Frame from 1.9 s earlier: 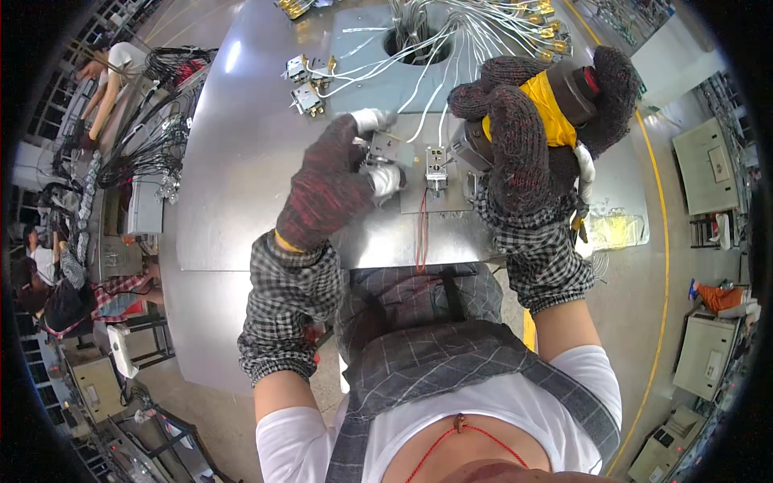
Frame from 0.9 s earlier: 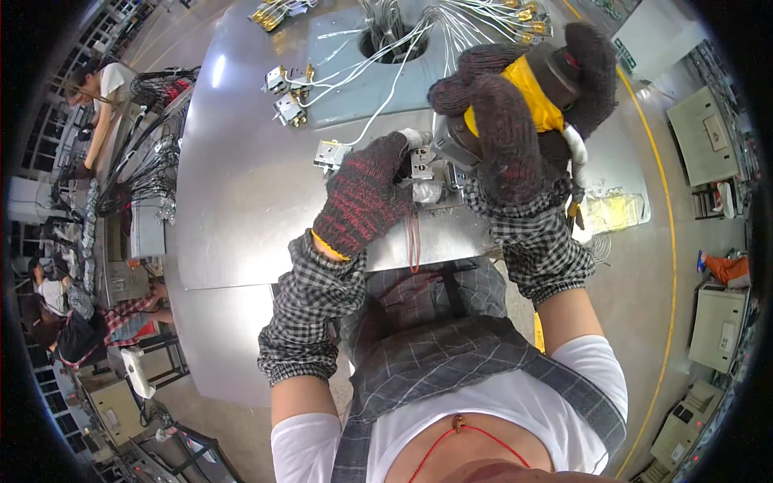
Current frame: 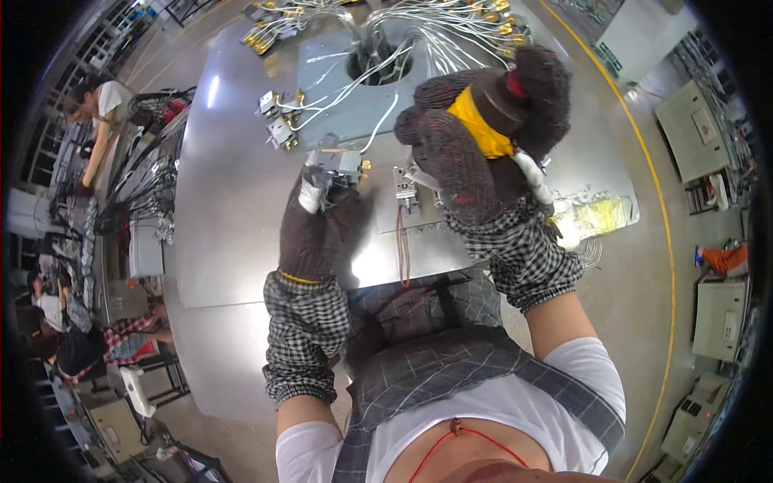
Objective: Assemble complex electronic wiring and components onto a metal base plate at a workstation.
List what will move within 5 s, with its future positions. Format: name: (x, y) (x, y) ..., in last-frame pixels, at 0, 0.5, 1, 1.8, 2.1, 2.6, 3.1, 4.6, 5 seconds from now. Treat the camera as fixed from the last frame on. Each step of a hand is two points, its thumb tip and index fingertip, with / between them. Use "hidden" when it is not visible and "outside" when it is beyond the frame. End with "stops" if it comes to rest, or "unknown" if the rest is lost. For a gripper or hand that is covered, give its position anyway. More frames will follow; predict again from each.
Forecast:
yellow-taped power screwdriver: (481, 118) (489, 116) (505, 106) (479, 124) (470, 115) (444, 118) (488, 126) stops
metal valve with white lead: (341, 167) (366, 196) (384, 196) (411, 188) stops
metal valve with white lead: (281, 132) (281, 132) (281, 132) (281, 132) (295, 158) (318, 140) (340, 171) (366, 193) (367, 192)
left hand: (317, 175)/(329, 145) (387, 220)/(370, 168) (408, 213)/(384, 158) (342, 147)/(330, 111) (305, 165)/(293, 132) (334, 193)/(330, 149) (307, 171)/(336, 149) (377, 217)/(368, 169) (381, 217)/(369, 167)
right hand: (466, 115)/(492, 59) (459, 107)/(469, 57) (517, 108)/(518, 39) (426, 126)/(419, 79) (423, 130)/(418, 80) (416, 112)/(412, 61) (476, 102)/(457, 57) (457, 117)/(451, 69) (473, 108)/(473, 60)

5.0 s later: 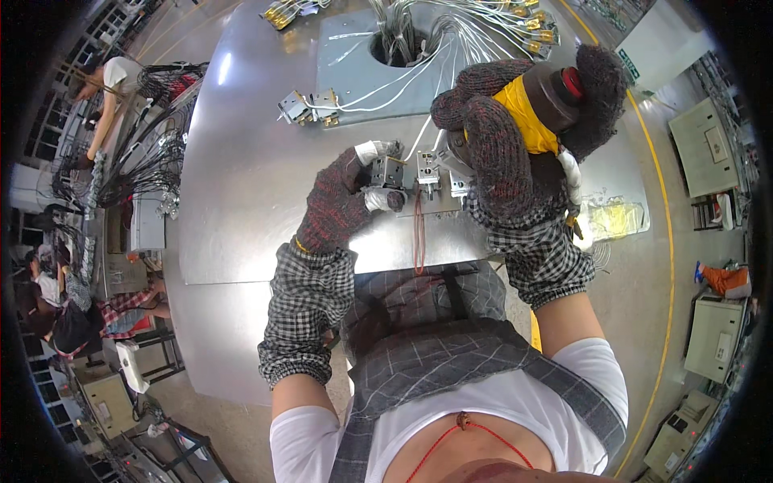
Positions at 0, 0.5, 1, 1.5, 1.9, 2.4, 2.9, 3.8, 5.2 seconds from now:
yellow-taped power screwdriver: (524, 112) (550, 102) (528, 110) (524, 110) (524, 108) (525, 111) (564, 96) (540, 110) (512, 119)
metal valve with white lead: (389, 174) (414, 167) (430, 165) stops
metal valve with white lead: (294, 107) (294, 107) (294, 107) (291, 102) (375, 158) (372, 152) (417, 157) (429, 167) (445, 174)
metal valve with white lead: (324, 106) (324, 106) (324, 106) (324, 106) (376, 127) (375, 127) (373, 127) (373, 127) (399, 137)
left hand: (400, 201)/(390, 148) (429, 193)/(418, 141) (443, 199)/(425, 145) (290, 100)/(282, 83) (380, 176)/(365, 129) (378, 164)/(380, 125) (431, 189)/(412, 131) (446, 201)/(428, 140) (393, 147)/(395, 116)
right hand: (512, 97)/(515, 50) (549, 87)/(618, 45) (480, 97)/(529, 38) (519, 94)/(572, 45) (494, 102)/(536, 44) (464, 108)/(544, 34) (564, 81)/(572, 26) (532, 111)/(587, 49) (450, 126)/(475, 76)

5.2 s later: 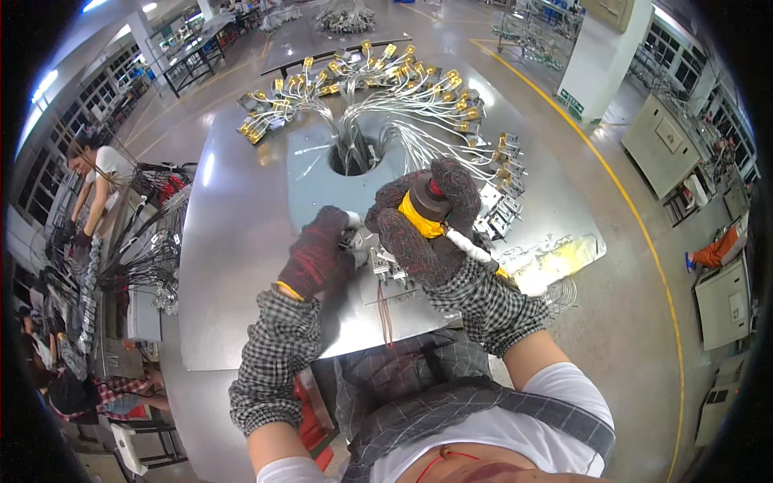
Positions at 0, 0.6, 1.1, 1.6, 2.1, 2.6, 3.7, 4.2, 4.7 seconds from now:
yellow-taped power screwdriver: (423, 211) (435, 205) (476, 195) (447, 196) (447, 196) (446, 206) (475, 239) (463, 236) (437, 290)
metal valve with white lead: (355, 239) (343, 252) (381, 245) (373, 259) (381, 259) stops
bundle of wired metal valves: (280, 106) (280, 106) (280, 106) (280, 106) (280, 106) (280, 106) (234, 173) (269, 177) (264, 211)
left hand: (354, 247)/(352, 221) (364, 268)/(355, 232) (402, 272)/(383, 224) (390, 278)/(373, 242) (398, 279)/(376, 243) (395, 284)/(377, 244) (313, 155)/(302, 152) (385, 152)/(372, 141) (357, 154)/(345, 123)
right hand: (380, 228)/(390, 187) (385, 215)/(415, 153) (452, 190)/(485, 139) (428, 185)/(485, 126) (435, 189)/(476, 132) (490, 207)/(457, 161) (419, 255)/(428, 219) (407, 246)/(405, 202) (422, 282)/(443, 230)

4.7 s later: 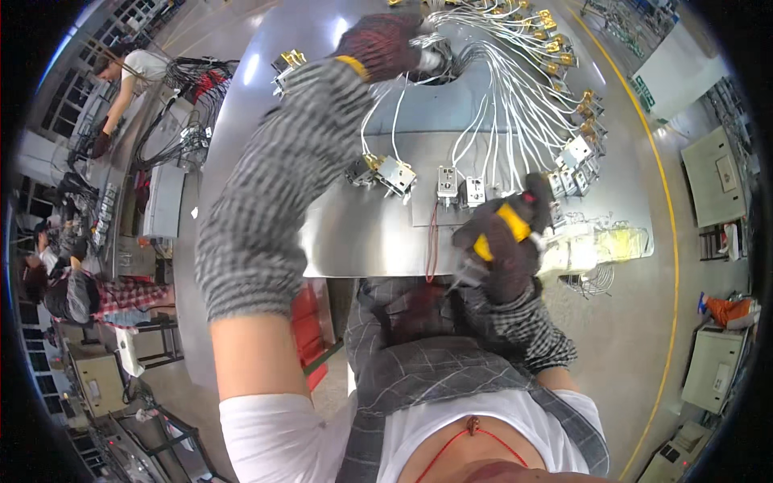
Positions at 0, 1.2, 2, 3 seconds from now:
yellow-taped power screwdriver: (500, 234) (559, 131) (546, 143) (537, 143)
left hand: (437, 62)/(426, 27) (439, 203)/(433, 155) (458, 208)/(450, 163) (294, 146)/(278, 112)
right hand: (489, 221)/(521, 170) (561, 110)/(599, 73) (529, 137)/(604, 86) (514, 122)/(550, 70)

